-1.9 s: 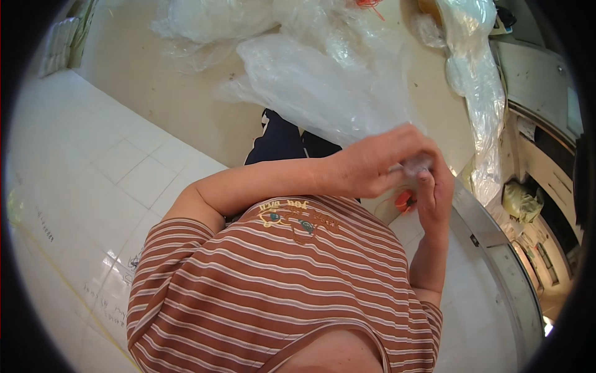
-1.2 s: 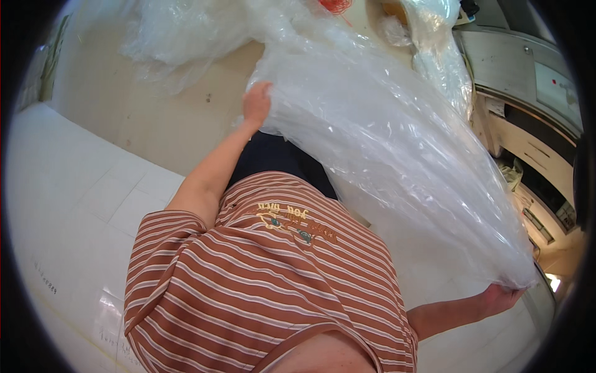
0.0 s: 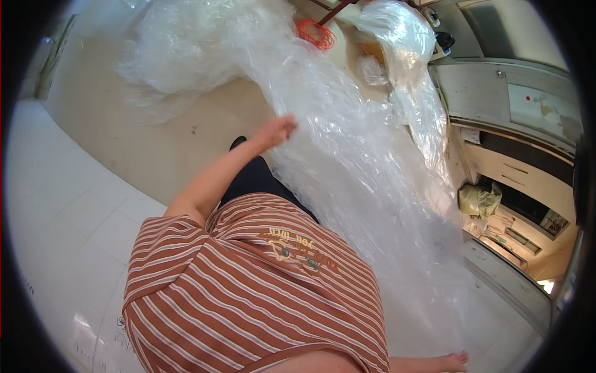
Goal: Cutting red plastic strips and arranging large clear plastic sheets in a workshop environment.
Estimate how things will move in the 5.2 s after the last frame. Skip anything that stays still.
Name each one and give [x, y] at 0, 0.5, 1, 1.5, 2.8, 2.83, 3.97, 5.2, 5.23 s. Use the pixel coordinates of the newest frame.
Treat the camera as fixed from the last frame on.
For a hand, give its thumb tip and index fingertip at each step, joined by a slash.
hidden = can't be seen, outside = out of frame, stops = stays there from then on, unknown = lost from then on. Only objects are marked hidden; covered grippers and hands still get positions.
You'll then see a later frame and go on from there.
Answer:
large clear plastic sheet: [363, 177] [333, 125] [361, 155] [367, 145] [366, 184] [367, 186] [325, 177] [352, 192] [353, 193]
left hand: [288, 125]/[290, 121] [378, 167]/[387, 164] [262, 96]/[268, 90] [193, 6]/[189, 0] [245, 112]/[253, 107] [250, 111]/[258, 106] outside outside outside
right hand: [476, 358]/[475, 350] [388, 168]/[397, 151] [461, 227]/[462, 223] [503, 275]/[506, 269] [512, 295]/[513, 300] [511, 297]/[511, 303] [428, 289]/[432, 285] [392, 304]/[402, 302] [390, 310]/[398, 308]

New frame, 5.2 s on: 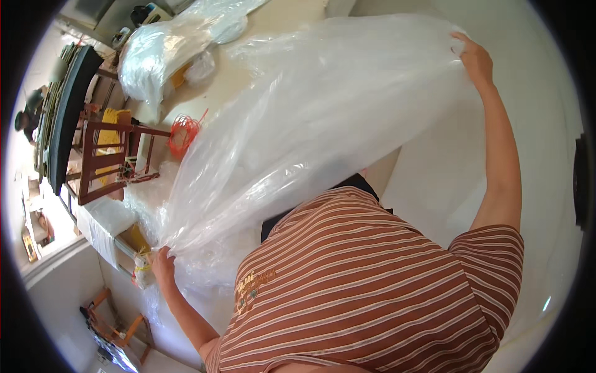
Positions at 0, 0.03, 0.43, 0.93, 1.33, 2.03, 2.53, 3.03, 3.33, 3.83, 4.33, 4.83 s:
large clear plastic sheet: [312, 126] [313, 125] [295, 108] [257, 47] [273, 95] [282, 109] [243, 144] stops
large clear plastic sheet: hidden hidden hidden hidden hidden hidden hidden [195, 233] [191, 223] [208, 217] [221, 195] [188, 234]
left hand: [168, 255]/[168, 246] [164, 255]/[164, 247] [110, 229]/[110, 224] [91, 152]/[81, 146] [209, 185]/[205, 180] [271, 182]/[263, 172] [248, 232]/[239, 232] [190, 243]/[191, 245] [229, 225]/[229, 224] [245, 231]/[247, 226] [182, 253]/[180, 260] [215, 257]/[216, 257]
right hand: [454, 48]/[452, 34] [462, 51]/[460, 39] [456, 48]/[449, 36] [485, 21]/[486, 12] [438, 114]/[433, 102] [386, 140]/[386, 136] [325, 201]/[331, 193] [317, 216]/[323, 198] [290, 208]/[294, 194] [243, 202]/[245, 201] [267, 161]/[268, 157] [202, 210]/[203, 203]

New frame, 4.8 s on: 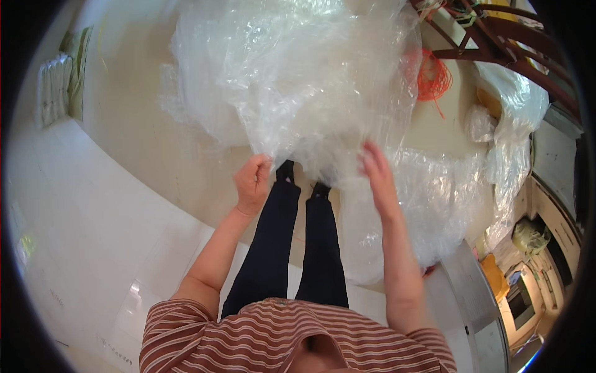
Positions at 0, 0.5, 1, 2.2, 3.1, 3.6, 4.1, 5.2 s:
large clear plastic sheet: [317, 93] [324, 147] [415, 219] [268, 339] [277, 350] [221, 345] [200, 346] [292, 325]
left hand: [266, 161]/[265, 160] [295, 218]/[292, 217] [371, 206]/[382, 184] [99, 221]/[96, 209] [279, 366]/[285, 366] outside outside [111, 324]/[109, 319]
right hand: [367, 159]/[369, 144] [441, 175]/[435, 170] [485, 335]/[485, 327] outside [294, 355]/[303, 343] [320, 268]/[323, 260] [241, 257]/[251, 248] [424, 334]/[417, 332]

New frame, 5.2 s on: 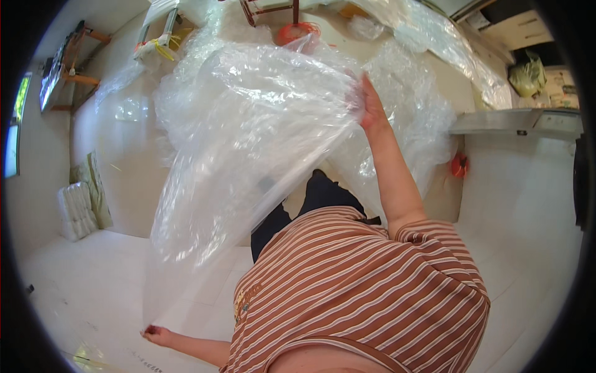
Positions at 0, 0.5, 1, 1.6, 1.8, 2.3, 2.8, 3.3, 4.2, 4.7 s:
large clear plastic sheet: [242, 149] [237, 185] [273, 173] [245, 179] [286, 152] [270, 148] [186, 209] [260, 173] [326, 129] [261, 169]
left hand: [140, 334]/[139, 329] outside [201, 274]/[200, 272] [324, 196]/[332, 176] [265, 180]/[264, 159] [236, 195]/[240, 193] [67, 235]/[64, 218] [231, 297]/[229, 296] [265, 170]/[268, 164] [228, 160]/[220, 157]
right hand: [363, 78]/[354, 82] [345, 83]/[343, 83] [493, 33]/[483, 38] [343, 172]/[336, 173] [448, 102]/[446, 98] unknown

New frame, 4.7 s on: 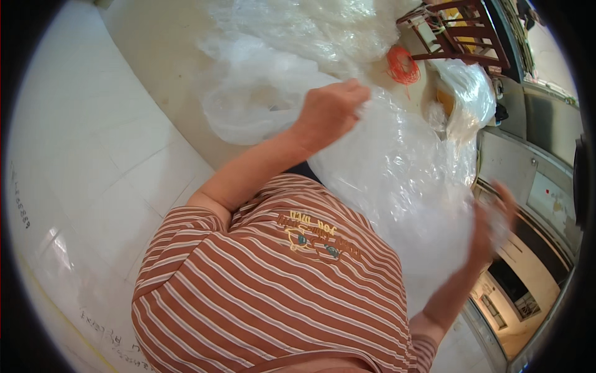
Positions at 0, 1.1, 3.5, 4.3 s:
large clear plastic sheet: [372, 154] [350, 115] [379, 151] [408, 223]
left hand: [355, 110]/[359, 104] [200, 96]/[212, 89] [484, 68]/[490, 72] [399, 187]/[412, 186]
right hand: [478, 202]/[495, 184] [470, 261]/[477, 257] [399, 300]/[400, 300] [414, 227]/[420, 223]

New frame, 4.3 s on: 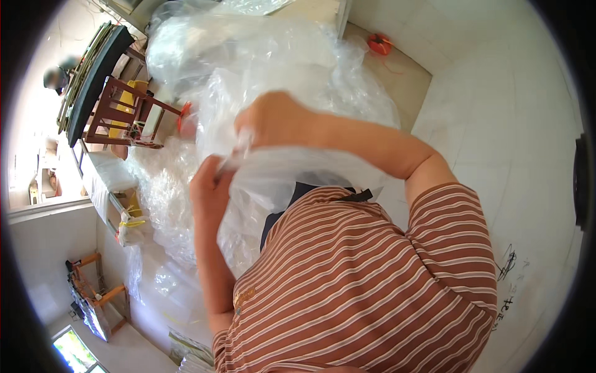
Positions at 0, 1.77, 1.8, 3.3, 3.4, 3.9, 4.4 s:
large clear plastic sheet: [279, 103] [287, 79] [288, 85] [285, 119] [284, 114] [257, 125] [257, 125]
left hand: [230, 177]/[224, 162] [226, 140]/[224, 137] [230, 142]/[229, 139] [252, 165]/[256, 167] [251, 175]/[252, 178] [245, 188]/[244, 192] [199, 208]/[192, 203]
right hand: [252, 136]/[248, 127] [419, 108]/[422, 103] [416, 109]/[419, 105] [315, 159]/[317, 149] [312, 161]/[315, 152] [306, 166]/[308, 164] [314, 181]/[316, 181]

